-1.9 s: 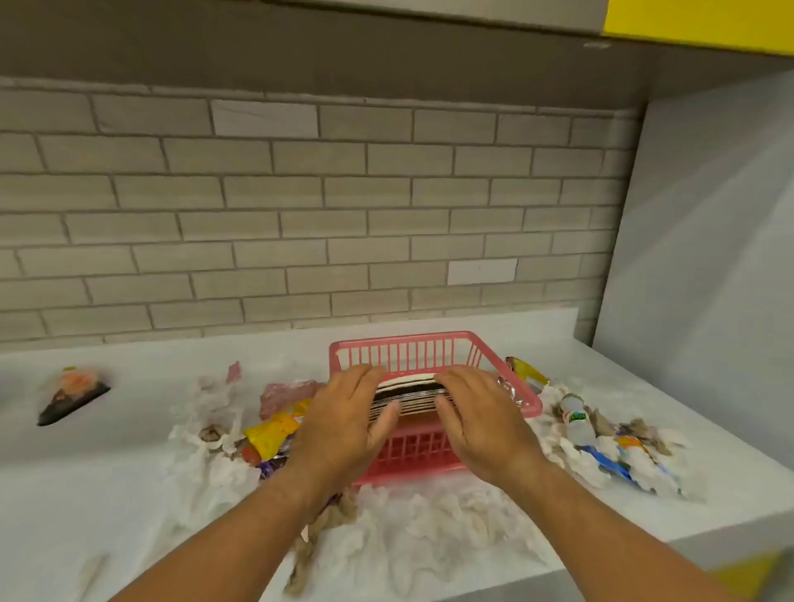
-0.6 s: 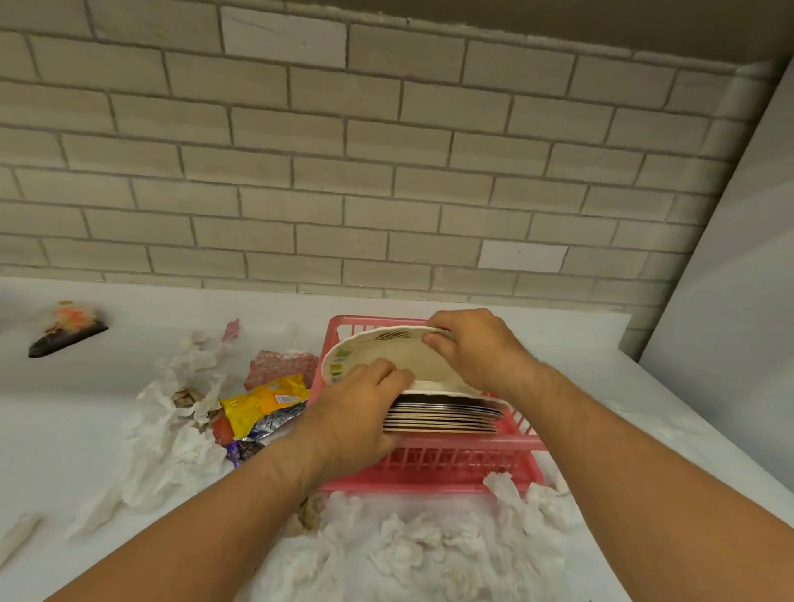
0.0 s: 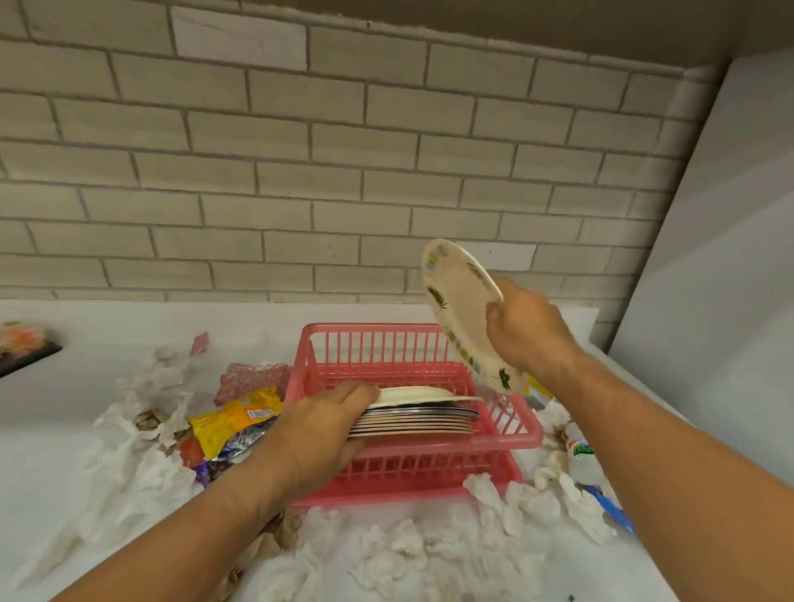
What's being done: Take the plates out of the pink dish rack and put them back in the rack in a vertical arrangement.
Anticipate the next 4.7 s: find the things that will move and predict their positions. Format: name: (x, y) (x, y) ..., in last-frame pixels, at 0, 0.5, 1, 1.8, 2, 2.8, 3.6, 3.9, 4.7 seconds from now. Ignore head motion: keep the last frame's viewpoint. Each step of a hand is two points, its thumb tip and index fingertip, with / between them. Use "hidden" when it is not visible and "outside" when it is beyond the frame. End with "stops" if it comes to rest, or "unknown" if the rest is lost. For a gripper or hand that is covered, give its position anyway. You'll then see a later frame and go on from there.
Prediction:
white leaf-patterned plate: (469, 317) (471, 351) (482, 357) (506, 354) stops
white leaf-patterned plate: (416, 395) (416, 395) (414, 399) (376, 385) (383, 345) (380, 321) (463, 347) (461, 354) (471, 365)
stack of tan plates: (412, 422) (412, 424) (412, 428) (379, 415) (385, 401) stops
left hand: (368, 435)/(382, 385) (363, 438)/(376, 386) (366, 438)/(377, 386) (344, 430)/(349, 387) (354, 374)/(359, 341) (369, 363)/(371, 338) (359, 363)/(365, 357) (358, 365)/(363, 359) (358, 366)/(360, 349)
right hand: (496, 298)/(486, 288) (492, 340)/(492, 337) (503, 351)/(503, 345) (405, 391)/(393, 384) (413, 345)/(414, 375) (401, 317)/(396, 334) (486, 319)/(484, 298) (473, 337)/(479, 306) (482, 324)/(485, 310)

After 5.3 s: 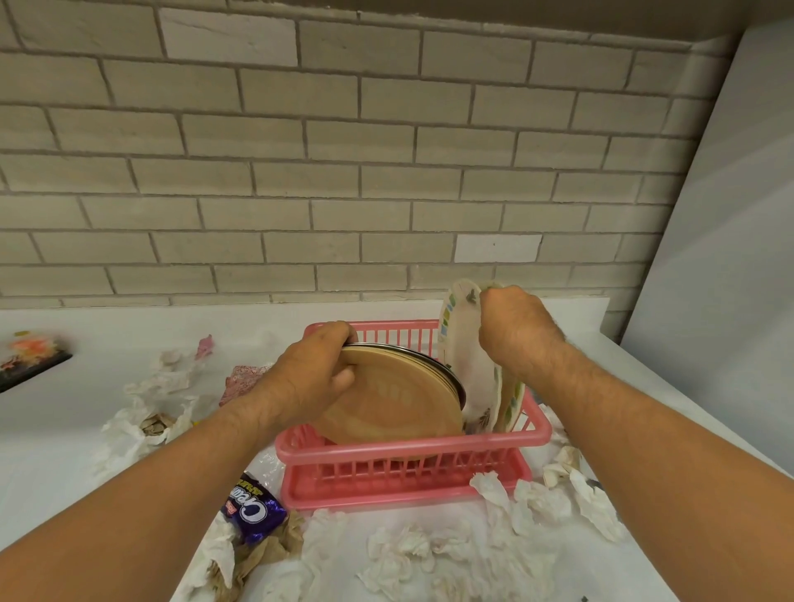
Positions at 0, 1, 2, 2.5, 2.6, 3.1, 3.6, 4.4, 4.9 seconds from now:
steel plate: hidden hidden (341, 352) (322, 349) (325, 347) (324, 340) (326, 341) (426, 331) (435, 335)
steel plate: hidden hidden hidden hidden hidden hidden (325, 357) (334, 366) (343, 368)
stack of tan plates: (387, 401) (374, 398) (326, 375) (312, 375) (315, 381) (319, 383) (308, 383) (317, 385) (322, 389)
left hand: (349, 365)/(354, 354) (334, 376)/(343, 357) (325, 327)/(348, 302) (321, 302)/(339, 287) (328, 303)/(338, 284) (321, 306)/(335, 296) (309, 305)/(334, 291) (314, 302)/(325, 292) (323, 303)/(335, 292)
right hand: (491, 331)/(491, 313) (402, 390)/(392, 348) (305, 399)/(354, 333) (309, 392)/(344, 337) (319, 380)/(344, 338) (339, 367)/(335, 341) (333, 356)/(341, 334) (469, 299)/(465, 289) (464, 310)/(460, 302)

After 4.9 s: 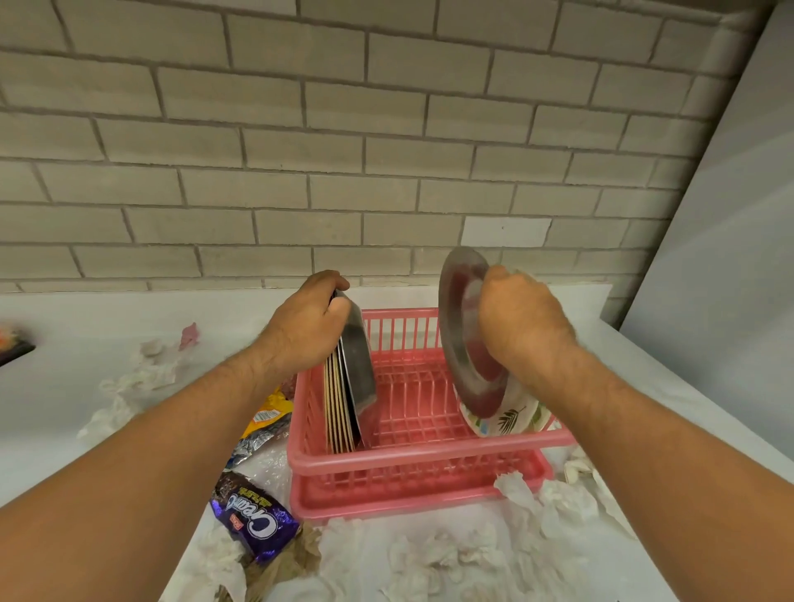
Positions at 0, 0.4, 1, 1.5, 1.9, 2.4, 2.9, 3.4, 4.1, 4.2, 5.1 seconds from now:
steel plate: (471, 333) (472, 358) (481, 360) (485, 351) stops
steel plate: (359, 366) (363, 367) (364, 369) (358, 359) (357, 361) (361, 332) (384, 323) (440, 342) (444, 361) (447, 360) (454, 415)
left hand: (336, 294)/(347, 280) (338, 296)/(350, 280) (339, 296)/(350, 278) (347, 298)/(350, 276) (353, 295)/(357, 277) (350, 291)/(352, 271) (347, 291)/(346, 271) (346, 292)/(347, 270) (349, 291)/(349, 270) (349, 292)/(350, 270) (347, 285)/(358, 275)
right hand: (495, 302)/(490, 294) (494, 334)/(489, 315) (513, 334)/(508, 332) (360, 364)/(368, 346) (357, 382)/(365, 341) (376, 356)/(383, 339) (422, 294)/(423, 264) (480, 315)/(464, 247) (473, 338)/(468, 275) (478, 341)/(472, 276) (353, 338)/(359, 332)

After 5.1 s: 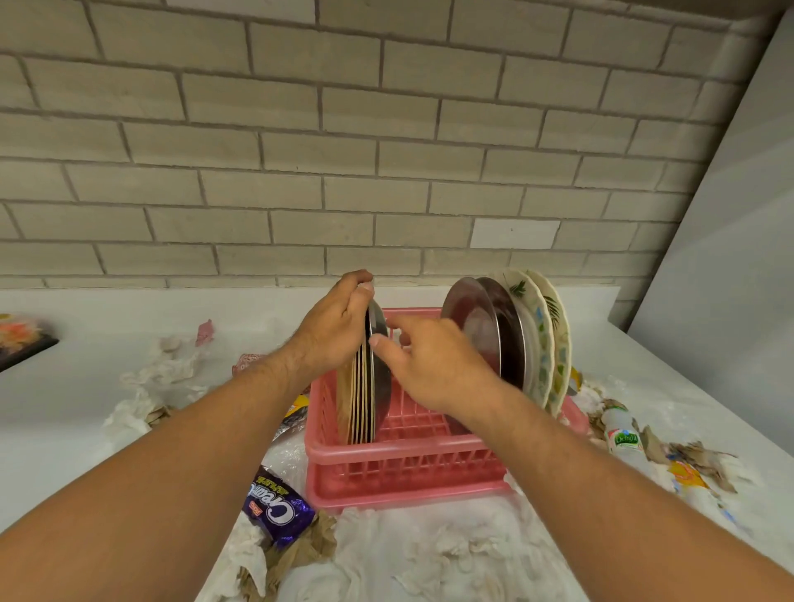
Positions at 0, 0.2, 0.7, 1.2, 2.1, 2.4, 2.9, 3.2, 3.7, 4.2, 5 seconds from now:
steel plate: (380, 370) (377, 363) (377, 355) (382, 348) (403, 350) (440, 306) (447, 353) (446, 359) (452, 359) (466, 401) (466, 401)
tan plate: hidden hidden hidden hidden (373, 362) (370, 367) (372, 366) (373, 367) (374, 367) (379, 374) (429, 323)
left hand: (364, 282)/(373, 273) (355, 295)/(372, 272) (366, 294)/(370, 270) (370, 299)/(377, 284) (362, 291)/(377, 284) (355, 295)/(366, 280) (356, 295)/(368, 280) (358, 296)/(369, 281) (358, 296)/(369, 282) (367, 294)/(367, 282) (345, 294)/(358, 278)
right hand: (371, 332)/(375, 327) (363, 342)/(366, 324) (375, 345)/(371, 333) (380, 343)/(372, 340) (417, 299)/(422, 312) (470, 247)/(464, 225) (458, 302)/(456, 285) (459, 313)/(450, 289) (465, 307)/(463, 300) (365, 332)/(366, 337) (453, 294)/(448, 272)

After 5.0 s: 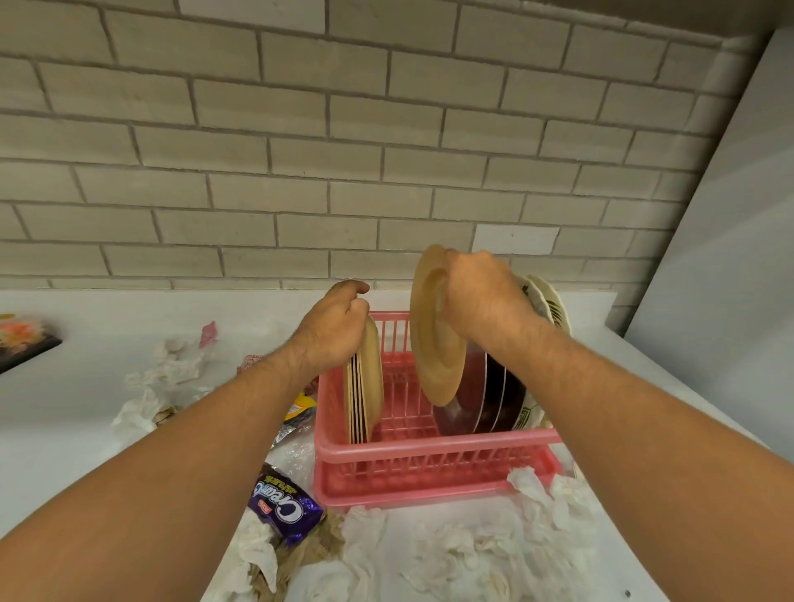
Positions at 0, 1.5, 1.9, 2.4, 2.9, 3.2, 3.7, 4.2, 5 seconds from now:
tan plate: (437, 325) (447, 371) (448, 370) (449, 374) (460, 408) stops
tan plate: (371, 372) (373, 376) (373, 374) (376, 373) (377, 365) (386, 361) (422, 335) (426, 369) (429, 368)
left hand: (354, 296)/(366, 281) (355, 298)/(367, 280) (353, 298)/(365, 280) (362, 297)/(365, 276) (363, 291)/(379, 299) (354, 298)/(373, 289) (349, 300)/(359, 282) stops
right hand: (460, 297)/(454, 275) (472, 342)/(469, 304) (478, 337)/(472, 308) (429, 320)/(440, 309) (367, 344)/(367, 342) (398, 338)/(398, 338) (444, 317)/(440, 265) (449, 347)/(450, 310) (456, 353)/(452, 315)

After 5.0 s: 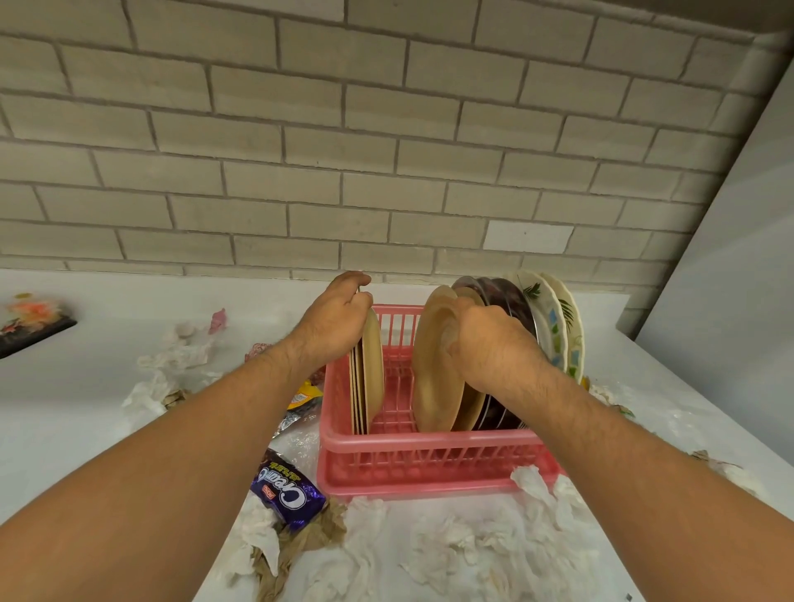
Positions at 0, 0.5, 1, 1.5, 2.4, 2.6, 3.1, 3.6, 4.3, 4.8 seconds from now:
tan plate: (437, 362) (437, 366) (449, 403) stops
tan plate: (373, 366) (377, 363) (385, 362) (422, 327) (424, 361) (423, 362) (421, 372) (440, 407) stops
tan plate: hidden hidden (367, 374) (364, 369) (367, 369) (367, 371) (367, 366) (373, 362) (405, 356) (411, 361)
right hand: (464, 348)/(462, 310) (437, 321)/(452, 302) (387, 339)/(385, 328) (430, 287)/(437, 288) (449, 342)/(444, 328) (449, 342)/(447, 333) (403, 311)/(412, 308) (362, 339)/(368, 326) (422, 326)/(420, 313) (438, 354)/(436, 335)

